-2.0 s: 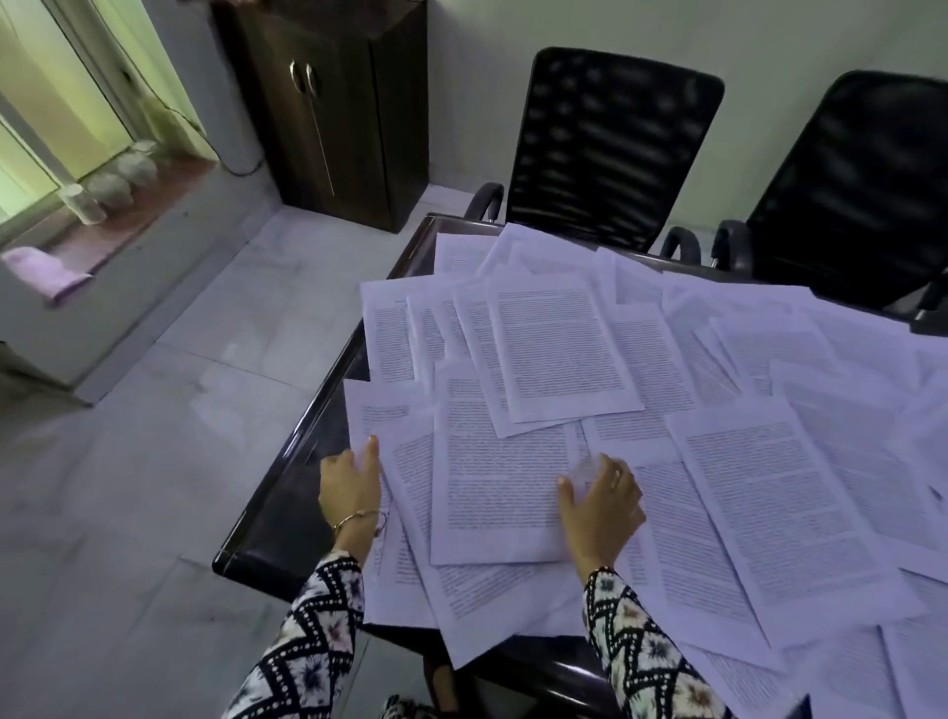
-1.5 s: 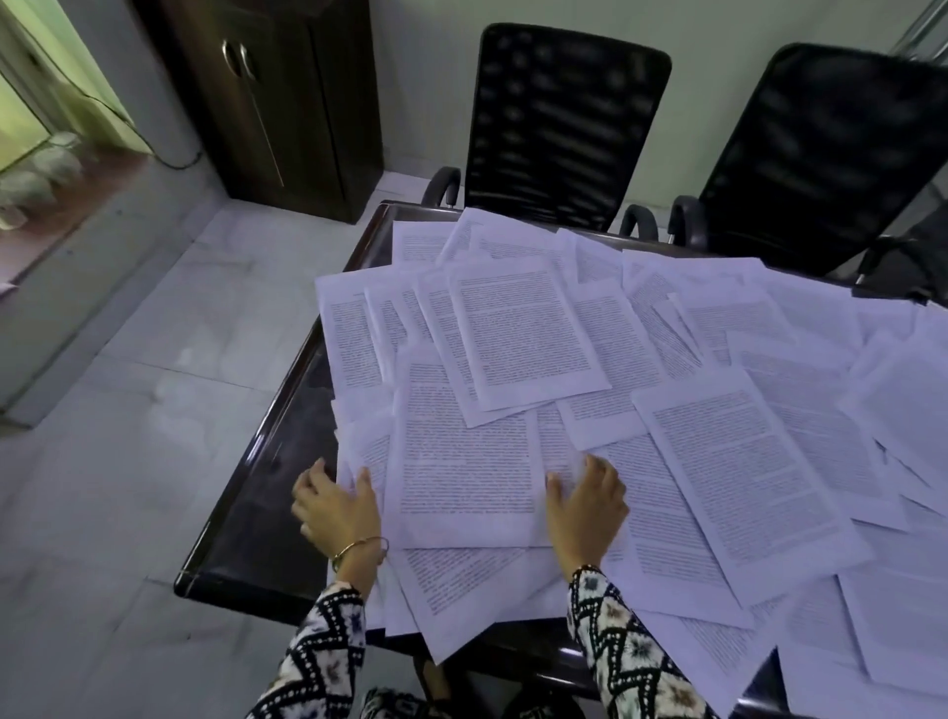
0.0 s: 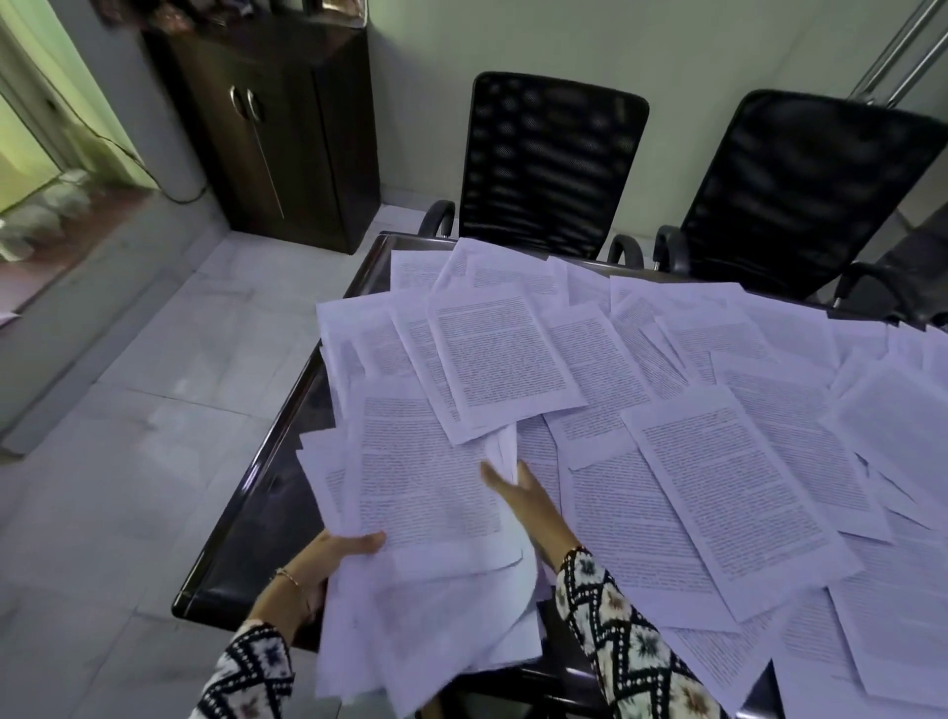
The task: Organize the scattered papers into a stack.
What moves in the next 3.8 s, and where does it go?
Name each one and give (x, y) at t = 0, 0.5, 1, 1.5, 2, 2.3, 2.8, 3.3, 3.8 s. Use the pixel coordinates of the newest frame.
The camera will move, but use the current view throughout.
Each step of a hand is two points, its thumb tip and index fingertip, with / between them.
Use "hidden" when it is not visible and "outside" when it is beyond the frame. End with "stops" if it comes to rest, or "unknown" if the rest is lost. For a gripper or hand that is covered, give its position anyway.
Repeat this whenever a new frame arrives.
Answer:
stack of fully printed papers: (430, 504) (457, 524) (468, 520) (450, 512) (437, 499) (444, 491) (454, 484) stops
left hand: (394, 549)/(393, 525) (405, 493)/(400, 488) (408, 483)/(411, 487) (393, 496)/(394, 479) (383, 478)/(378, 466) (388, 466)/(390, 459) (392, 450)/(398, 449) (394, 424)/(411, 447) (364, 454)/(382, 467)
right hand: (481, 466)/(494, 461) (512, 519)/(505, 506) (547, 446)/(553, 469) (541, 407)/(540, 414) (557, 419)/(545, 456) (512, 429)/(518, 441) (498, 432)/(510, 430) (503, 473)/(493, 464) (540, 428)/(531, 434)

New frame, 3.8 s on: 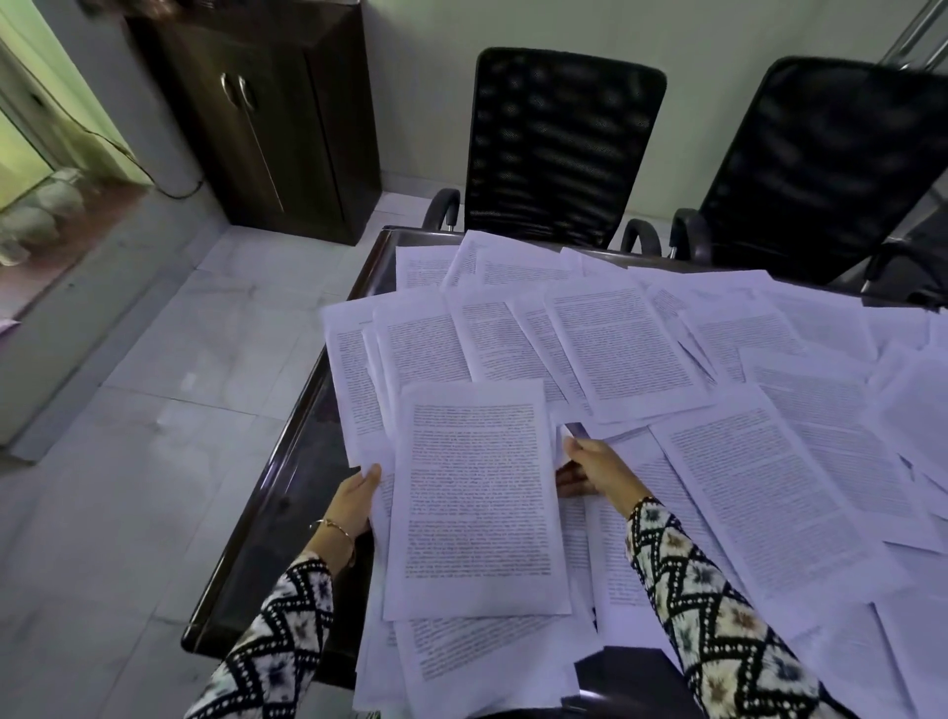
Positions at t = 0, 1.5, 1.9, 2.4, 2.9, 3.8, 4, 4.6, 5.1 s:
stack of fully printed papers: (474, 507) (409, 504) (483, 499) (516, 498) (505, 490) (517, 472) (527, 449) (566, 462) (563, 452)
left hand: (375, 472)/(394, 484) (340, 487)/(357, 465) (449, 467)/(450, 457) (483, 424)/(483, 423) (443, 474)/(451, 474) (468, 490)/(464, 476) (487, 479)/(468, 459) (493, 455)/(496, 462) (443, 429)/(452, 438)
right hand: (560, 438)/(551, 444) (466, 444)/(458, 415) (523, 463)/(522, 434) (550, 427)/(546, 421) (577, 449)/(589, 479) (591, 487)/(587, 479) (705, 487)/(648, 496) (711, 521)/(696, 508) (702, 501)/(684, 477)

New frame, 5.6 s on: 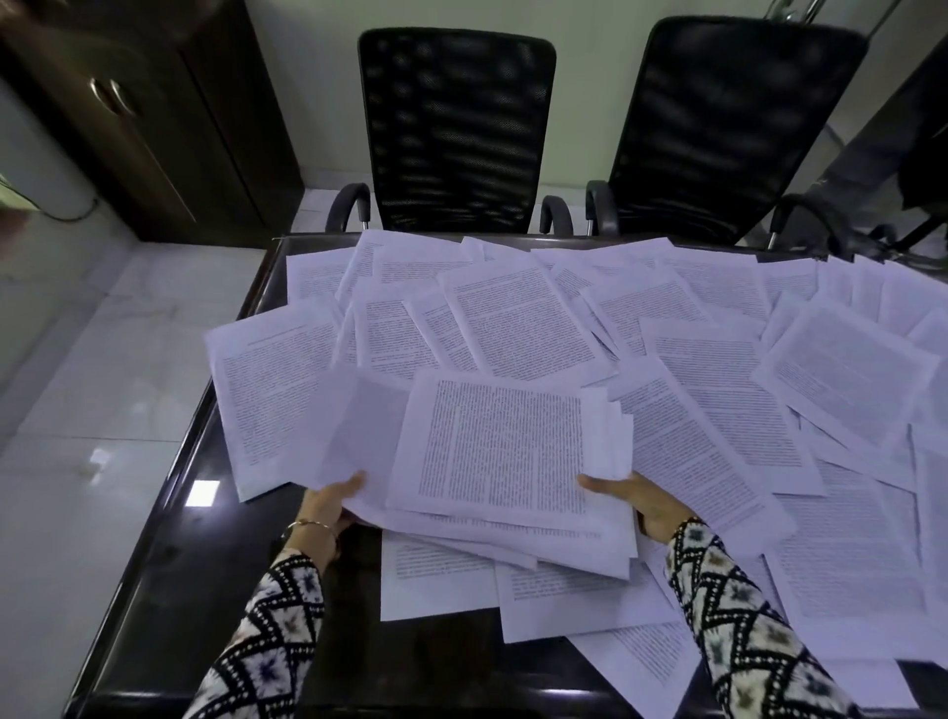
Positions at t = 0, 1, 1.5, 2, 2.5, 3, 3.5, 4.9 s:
stack of fully printed papers: (481, 460) (494, 451) (489, 475) (485, 482) (472, 482) (470, 439) (436, 463) (442, 450)
left hand: (368, 475)/(356, 469) (359, 456)/(349, 453) (404, 478)/(405, 462) (435, 471)/(425, 453) (397, 479)/(389, 467) (415, 465)/(432, 478) (413, 486)/(407, 482) (409, 467)/(398, 457)
right hand: (579, 489)/(568, 469) (576, 479)/(572, 468) (578, 489)/(565, 464) (551, 454)/(548, 449) (562, 468)/(558, 472) (504, 524)/(496, 505) (505, 481)/(535, 520) (495, 455)/(496, 445)

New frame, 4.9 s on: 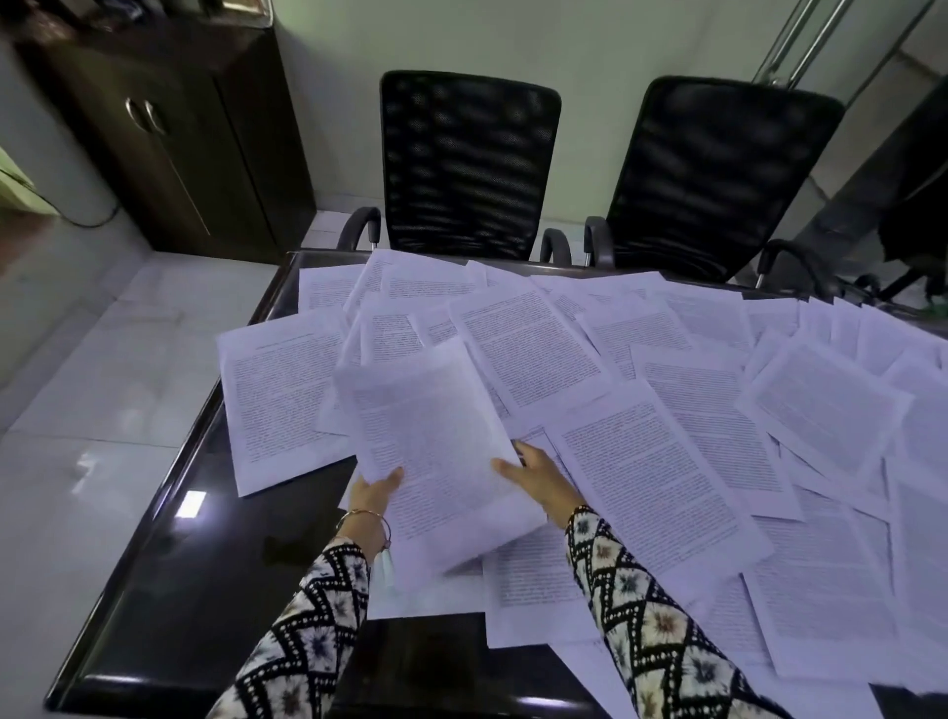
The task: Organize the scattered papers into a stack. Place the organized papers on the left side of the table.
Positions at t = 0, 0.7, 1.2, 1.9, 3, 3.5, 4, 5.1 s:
stack of fully printed papers: (437, 457) (470, 495) (431, 463) (410, 496) (287, 526) (337, 535) (351, 536) (351, 536)
paper bundle with mostly blank top sheet: hidden hidden hidden (376, 333) (376, 333) (376, 333) (360, 344) (427, 329)
left hand: (405, 471)/(394, 462) (391, 507)/(374, 494) (399, 484)/(393, 483) (359, 524)/(362, 511) (162, 558)/(184, 544) (233, 507)/(223, 517) (253, 378)/(246, 396) (393, 342)/(382, 349)
right hand: (488, 463)/(490, 455) (523, 493)/(528, 481) (472, 515)/(471, 494) (451, 489)/(454, 473) (322, 438)/(327, 401) (347, 429)/(363, 395) (375, 430)/(350, 409) (430, 357)/(434, 367)

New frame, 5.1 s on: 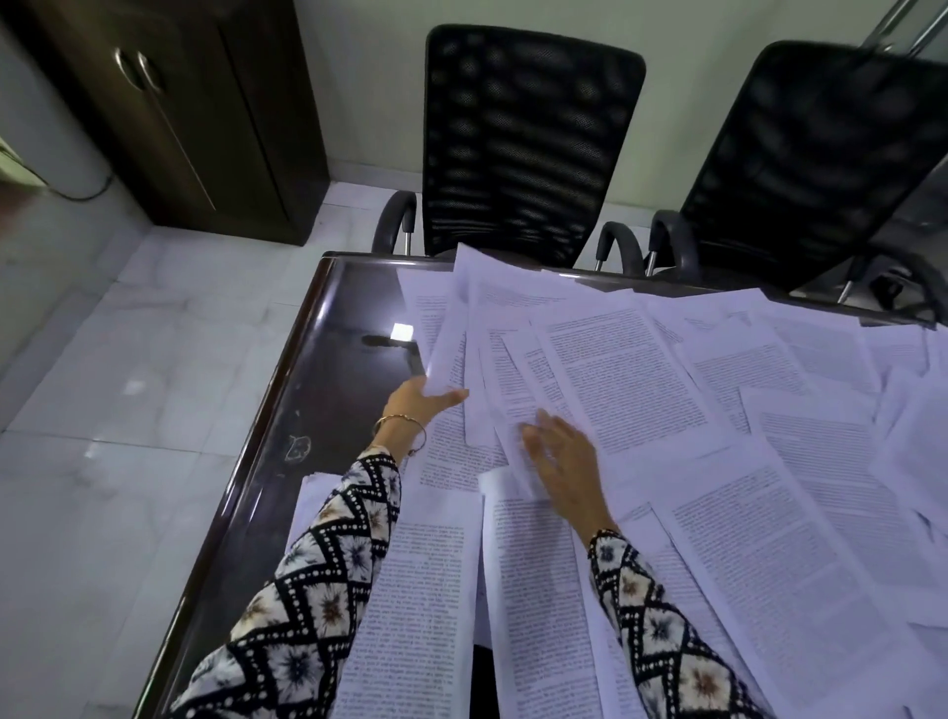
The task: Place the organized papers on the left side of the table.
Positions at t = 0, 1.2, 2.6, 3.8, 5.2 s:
paper bundle with mostly blank top sheet: (481, 348) (482, 244) (537, 387) (579, 544) (607, 536)
left hand: (467, 392)/(448, 393) (490, 302)/(450, 307) (532, 490)/(522, 507) (585, 579)/(561, 552) (702, 536)/(649, 490)
right hand: (529, 429)/(517, 423) (556, 449)/(541, 454) (826, 432)/(713, 408) (730, 534)/(717, 534) (744, 509)/(718, 476)

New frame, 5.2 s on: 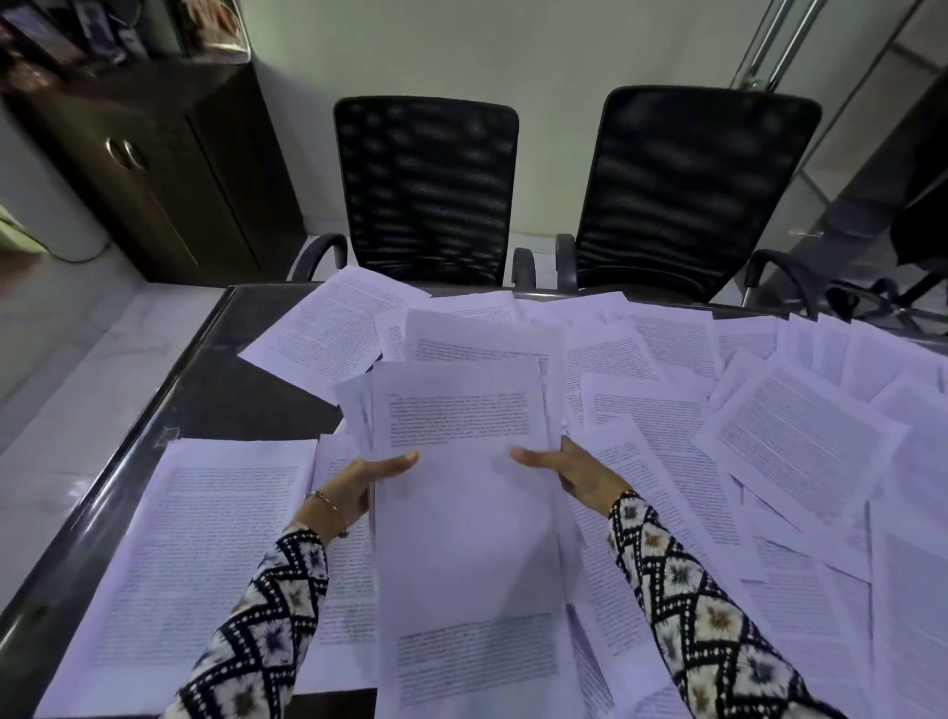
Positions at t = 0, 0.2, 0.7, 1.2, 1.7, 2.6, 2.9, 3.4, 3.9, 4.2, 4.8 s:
paper bundle with mostly blank top sheet: (467, 519) (474, 512) (461, 525) (460, 517) (476, 532) (461, 533) (463, 491) (451, 520) (467, 539) (483, 544) (440, 499)
left hand: (422, 466)/(431, 447) (434, 453)/(433, 440) (417, 506)/(413, 508) (470, 564)/(458, 547) (335, 486)/(349, 500) (383, 560)/(379, 541) (395, 497)/(428, 519) (427, 544)/(417, 536) (420, 538)/(424, 492) (451, 490)/(460, 460) (416, 519)/(399, 517)
right hand: (510, 460)/(499, 435) (502, 442)/(505, 417) (509, 490)/(505, 484) (554, 566)/(549, 544) (586, 537)/(580, 533) (529, 521)/(532, 518) (505, 551)/(506, 531) (540, 538)/(544, 548) (528, 478)/(522, 443) (519, 452)/(512, 429) (527, 517)/(518, 517)

